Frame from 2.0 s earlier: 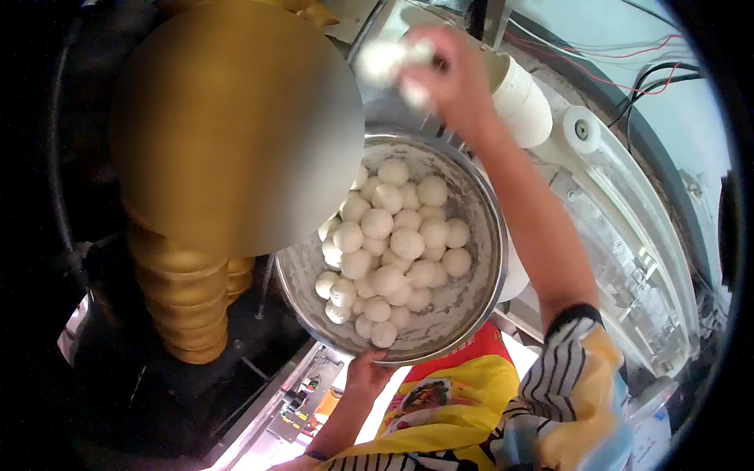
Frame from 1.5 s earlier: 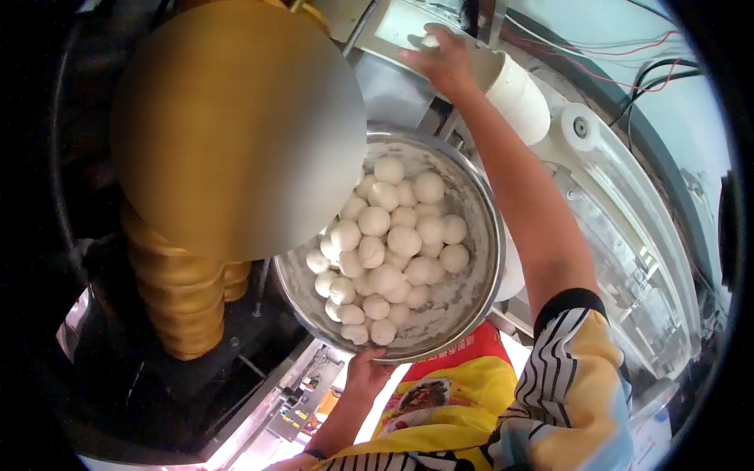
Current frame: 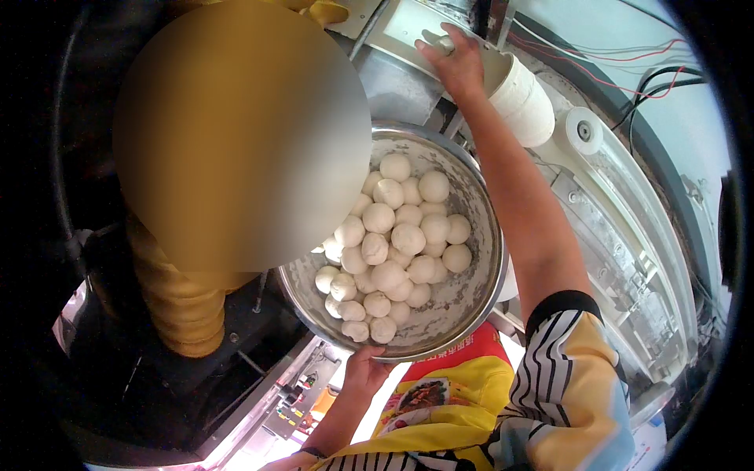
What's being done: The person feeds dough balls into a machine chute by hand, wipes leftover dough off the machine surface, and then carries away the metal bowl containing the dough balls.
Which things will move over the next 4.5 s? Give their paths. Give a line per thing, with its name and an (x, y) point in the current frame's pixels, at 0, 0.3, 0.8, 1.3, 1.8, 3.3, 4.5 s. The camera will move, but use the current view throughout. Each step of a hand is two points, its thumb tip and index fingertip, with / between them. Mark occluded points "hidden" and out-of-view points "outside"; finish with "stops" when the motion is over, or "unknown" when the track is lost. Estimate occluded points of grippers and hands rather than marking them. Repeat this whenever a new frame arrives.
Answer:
small dough piece: (445, 44) (445, 44) (425, 44) (318, 308) hidden hidden hidden
right hand: (420, 46)/(445, 28) (421, 43)/(448, 29) (419, 56)/(437, 38) (436, 60)/(443, 42) (418, 44)/(443, 32) (436, 51)/(439, 43) (427, 35)/(435, 39)

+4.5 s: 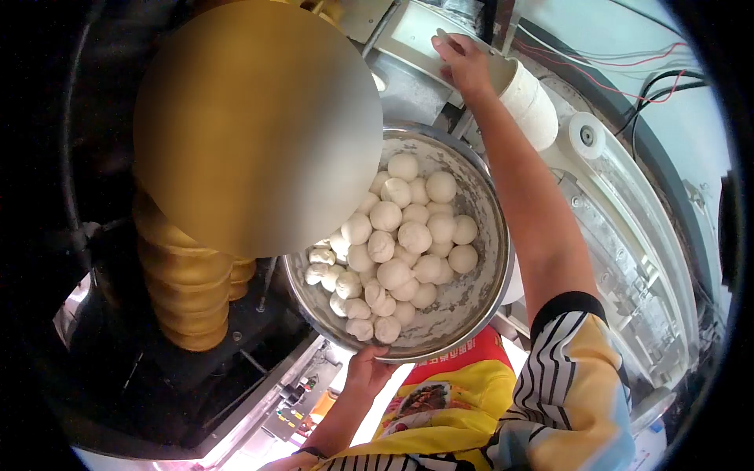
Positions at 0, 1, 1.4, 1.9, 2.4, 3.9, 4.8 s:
metal bowl of dough balls: (397, 243) (395, 243) (386, 253) (401, 311) (391, 327) (371, 333) (371, 333)
left hand: (384, 350)/(385, 330) (382, 350)/(382, 329) (376, 348)/(376, 332) (368, 387)/(365, 372) (327, 387)/(320, 381) unknown
right hand: (435, 39)/(443, 43) (402, 95)/(410, 65) (372, 143)/(380, 127) (431, 214)/(456, 208) (456, 248)/(473, 241) unknown

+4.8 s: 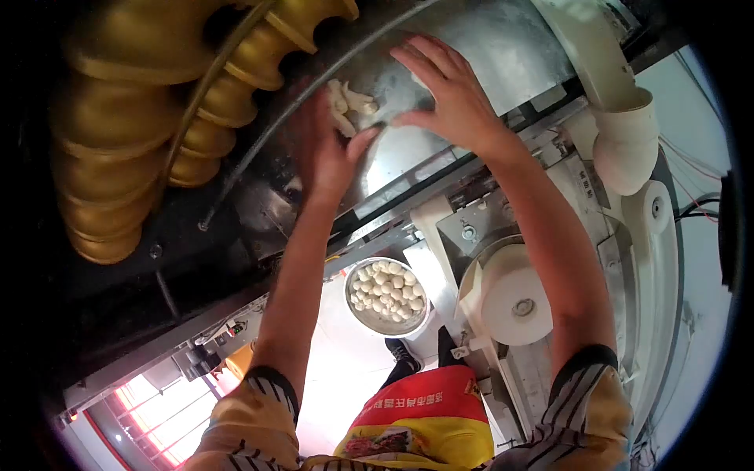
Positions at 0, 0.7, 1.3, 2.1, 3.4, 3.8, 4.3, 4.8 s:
handful of dough scraps: (348, 106) (372, 118) (314, 164) (338, 112) (332, 163) (348, 129) (344, 126) (343, 117)
left hand: (372, 127)/(323, 84) (381, 133)/(368, 100) (333, 174)/(319, 156) (345, 121)/(333, 105) (329, 173)/(315, 152) (351, 153)/(339, 130) (339, 143)/(333, 129) (341, 133)/(330, 121)
right hand: (403, 110)/(401, 52) (394, 135)/(403, 98) (510, 153)/(510, 138) (558, 31)/(561, 21) (580, 27)/(573, 25) (583, 24)/(580, 17) (575, 11)/(575, 17) outside

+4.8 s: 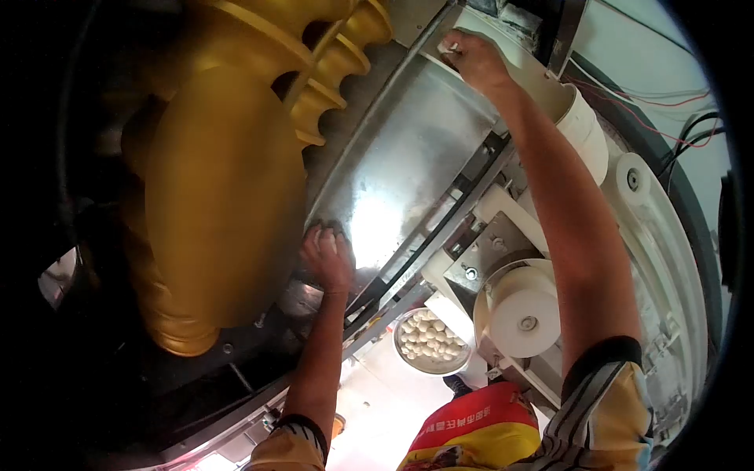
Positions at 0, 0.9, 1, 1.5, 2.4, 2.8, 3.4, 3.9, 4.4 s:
handful of dough scraps: (328, 238) (329, 240) (329, 239) (326, 242) (346, 300) (331, 295) hidden hidden hidden
left hand: (338, 235)/(327, 229) (339, 236)/(329, 230) (337, 236)/(328, 229) (336, 236)/(327, 229) (358, 297)/(345, 286) (344, 293)/(332, 285) (338, 418)/(347, 406) (338, 462)/(338, 450) (364, 452)/(364, 441)
right hand: (447, 55)/(447, 46) (438, 53)/(443, 33) (442, 52)/(444, 36) (475, 41)/(475, 41) (455, 69)/(469, 59) (461, 118)/(457, 120) (340, 439)/(335, 424) outside (268, 415)/(262, 399)

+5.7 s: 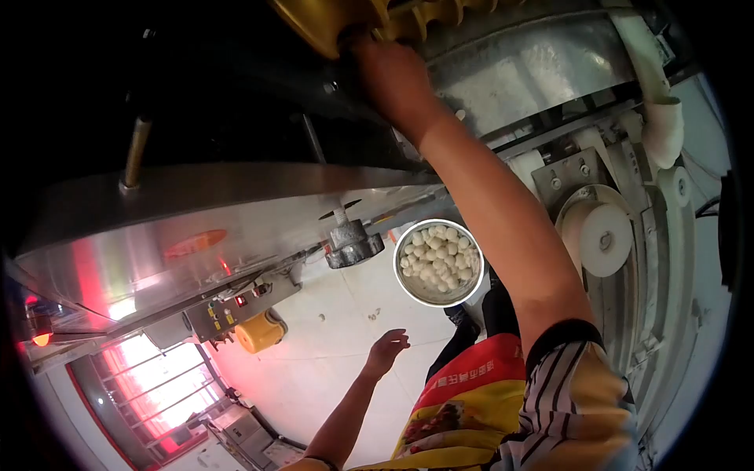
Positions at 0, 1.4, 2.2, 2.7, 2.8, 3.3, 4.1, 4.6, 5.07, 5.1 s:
metal bowl of dough balls: (438, 263) (438, 263) (438, 263) (429, 264) (424, 273) (417, 277) (412, 273) (420, 274) (428, 268) (428, 268)
left hand: (403, 344)/(404, 332) (388, 347)/(388, 337) (391, 312)/(380, 302) (399, 290)/(397, 291) (389, 295)/(387, 296) (380, 293)/(378, 293) (384, 298)/(379, 298) (379, 302)/(373, 303) (373, 314)/(369, 314) (371, 316)/(366, 315)
right hand: (367, 63)/(362, 58) (475, 194)/(479, 184) (448, 286)/(452, 278) (465, 245)/(467, 247) (467, 248)/(470, 249) (538, 179)/(541, 171) (428, 251)/(426, 241) (432, 248)/(439, 245) stops

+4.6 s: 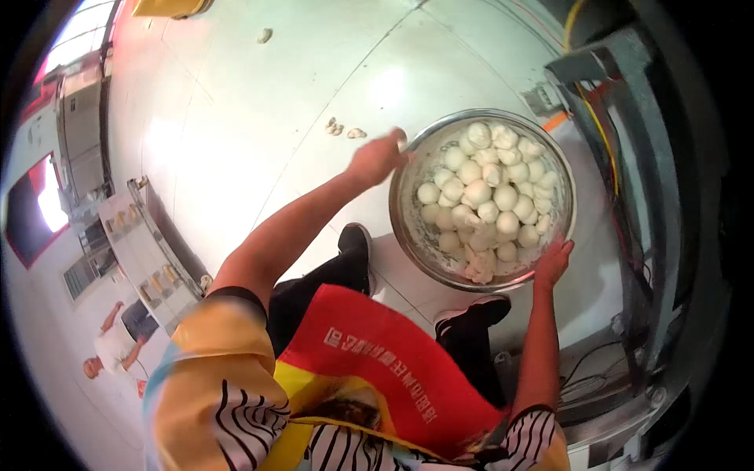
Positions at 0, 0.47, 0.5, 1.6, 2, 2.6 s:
metal bowl of dough balls: (483, 199) (491, 202) (491, 202) (236, 109) (264, 105) (248, 105)
left hand: (403, 151)/(388, 131) (354, 139)/(350, 130) (351, 140)/(347, 130) (205, 162)/(205, 167) (234, 162)/(235, 168) (234, 164)/(235, 170)
right hand: (561, 236)/(562, 241) (561, 236)/(562, 238) (560, 236)/(562, 237) (282, 28)/(294, 36) (246, 24)/(252, 15) (263, 49)/(271, 39)

